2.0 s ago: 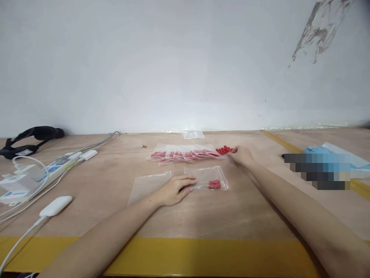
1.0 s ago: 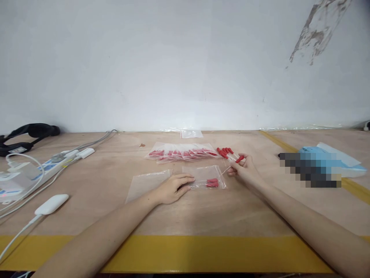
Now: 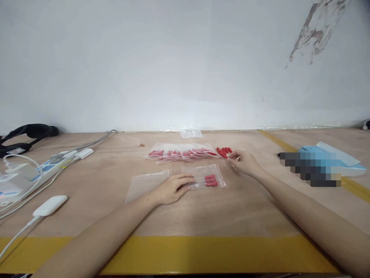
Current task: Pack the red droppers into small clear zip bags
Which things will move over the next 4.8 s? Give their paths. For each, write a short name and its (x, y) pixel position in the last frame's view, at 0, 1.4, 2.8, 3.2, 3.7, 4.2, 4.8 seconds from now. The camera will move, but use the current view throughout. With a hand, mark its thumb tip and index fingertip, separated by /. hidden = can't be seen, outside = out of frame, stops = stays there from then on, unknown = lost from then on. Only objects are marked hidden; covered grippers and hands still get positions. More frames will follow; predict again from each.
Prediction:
red bulb dropper: (233, 158) (221, 170) (202, 173) hidden hidden hidden hidden
red bulb dropper: hidden hidden hidden hidden (234, 155) (236, 150) (220, 166)
right hand: (228, 162)/(228, 160) (227, 165)/(229, 164) (216, 170)/(216, 175) (214, 174)/(214, 177) (229, 157)/(230, 157) (234, 152)/(236, 149) (224, 161)/(225, 160)

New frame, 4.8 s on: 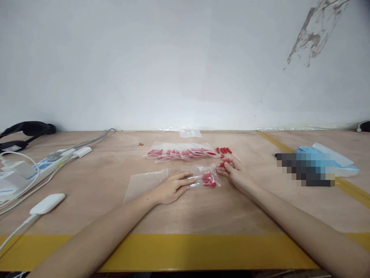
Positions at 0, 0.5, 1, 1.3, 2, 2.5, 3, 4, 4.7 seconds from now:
clear zip bag of red droppers: (201, 177) (201, 177) (200, 176) (201, 176) (202, 176) (201, 176) (204, 175) hidden (207, 148)
small clear zip bag: (145, 185) (145, 185) (145, 185) (145, 185) (145, 185) (145, 185) (145, 185) (170, 185) (189, 182)
red bulb dropper: (219, 166) (204, 176) hidden hidden hidden hidden hidden hidden hidden
left hand: (189, 187)/(198, 180) (189, 187)/(198, 181) (189, 187)/(198, 181) (189, 187)/(197, 181) (189, 187)/(197, 181) (189, 187)/(198, 182) (186, 178)/(187, 172) (177, 186)/(183, 174) (191, 185)/(196, 177)
right hand: (223, 161)/(223, 160) (213, 170)/(214, 170) (210, 173)/(207, 171) (210, 169)/(209, 168) (210, 169)/(208, 169) (217, 165)/(214, 166) (219, 169)/(214, 169) unknown

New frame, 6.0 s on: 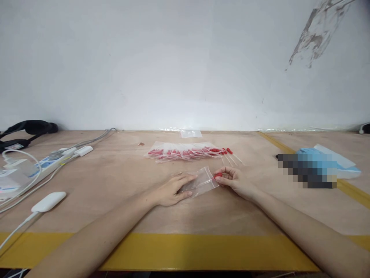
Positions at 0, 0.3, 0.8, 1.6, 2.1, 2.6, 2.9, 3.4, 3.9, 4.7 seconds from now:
red bulb dropper: (210, 180) (210, 180) (207, 187) (205, 188) (205, 188) (205, 188) (205, 188) hidden hidden hidden
red bulb dropper: hidden hidden hidden (228, 161) (231, 171) (221, 171) (212, 184) hidden hidden hidden
left hand: (192, 194)/(199, 177) (193, 193)/(200, 177) (192, 195)/(199, 186) (192, 193)/(199, 185) (192, 193)/(199, 185) (192, 196)/(200, 180) (192, 196)/(200, 179) (193, 196)/(200, 181) stops
right hand: (217, 178)/(218, 174) (215, 182)/(216, 179) (220, 187)/(216, 188) (227, 166)/(227, 158) (227, 169)/(225, 158) (221, 166)/(228, 164) (222, 181)/(222, 180) (218, 184)/(217, 189) (215, 182)/(215, 182) (225, 156)/(231, 150)

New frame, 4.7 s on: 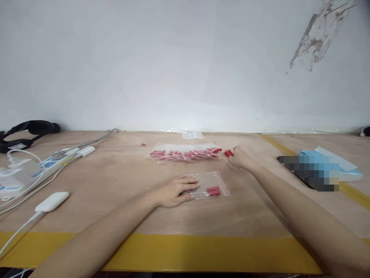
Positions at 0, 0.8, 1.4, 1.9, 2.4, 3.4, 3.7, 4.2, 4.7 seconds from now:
red bulb dropper: (231, 159) (219, 180) (211, 184) hidden hidden hidden hidden hidden hidden
red bulb dropper: hidden (230, 160) (230, 160) (230, 160) (226, 166) (216, 180) (204, 183) hidden hidden
red bulb dropper: (236, 157) (236, 157) (236, 157) (236, 157) (236, 157) (236, 157) (236, 157) (236, 157) (232, 165)
left hand: (194, 198)/(202, 185) (195, 198)/(202, 180) (195, 198)/(202, 180) (195, 198)/(201, 181) (195, 198)/(196, 189) (195, 198)/(200, 180) (195, 197)/(200, 179) (194, 198)/(200, 185) (195, 197)/(201, 182)
right hand: (226, 158)/(233, 151) (223, 173)/(225, 175) (219, 182)/(222, 178) (226, 172)/(227, 170) unknown

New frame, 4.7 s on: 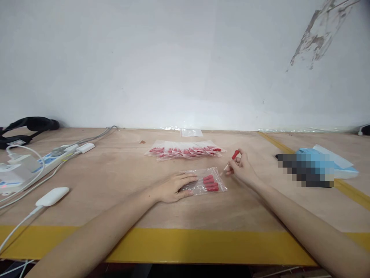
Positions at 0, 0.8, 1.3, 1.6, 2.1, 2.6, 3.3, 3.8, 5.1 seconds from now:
small clear zip bag: (205, 181) (205, 181) (204, 181) (205, 181) (205, 183) (199, 184) (200, 172) stops
red bulb dropper: (231, 162) (208, 176) hidden hidden hidden hidden hidden hidden hidden
left hand: (194, 194)/(200, 179) (194, 194)/(201, 176) (194, 194)/(201, 176) (194, 194)/(201, 176) (192, 193)/(202, 182) (195, 196)/(200, 179) (190, 185)/(197, 177) (193, 186)/(197, 177) (198, 179)/(198, 179)
right hand: (228, 161)/(239, 148) (215, 171)/(218, 170) (210, 173)/(207, 173) (211, 172)/(208, 172) (220, 174)/(214, 166) (215, 189)/(210, 189) (215, 179)/(212, 182) (213, 178)/(211, 180) (212, 178)/(211, 180)

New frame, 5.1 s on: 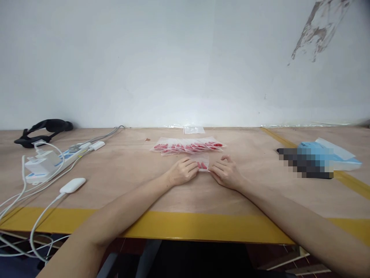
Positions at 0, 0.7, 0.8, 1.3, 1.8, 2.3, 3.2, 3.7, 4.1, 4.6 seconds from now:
clear zip bag of red droppers: (213, 143) (213, 143) (213, 143) (213, 143) (213, 143) (199, 146) (202, 153) stops
small clear zip bag: (200, 164) (198, 163) (198, 163) (212, 167) (239, 152) stops
pile of filled dropper bags: (186, 146) (186, 146) (186, 146) (186, 146) (184, 147) (169, 146) (163, 147) stops
left hand: (199, 171)/(199, 172) (189, 170)/(184, 172) (190, 170)/(184, 173) (194, 170)/(194, 161) (210, 150)/(209, 143) (188, 152)/(190, 145) (201, 166)/(204, 163) (201, 165)/(203, 164) (205, 163)/(204, 163) (197, 160)/(196, 161)
right hand: (212, 170)/(211, 172) (210, 171)/(209, 170) (210, 171)/(208, 171) (227, 168)/(226, 172) (256, 156)/(254, 157) (208, 151)/(201, 143) (215, 161)/(213, 161) (218, 159)/(215, 162) (215, 161)/(214, 162) (217, 158)/(217, 160)

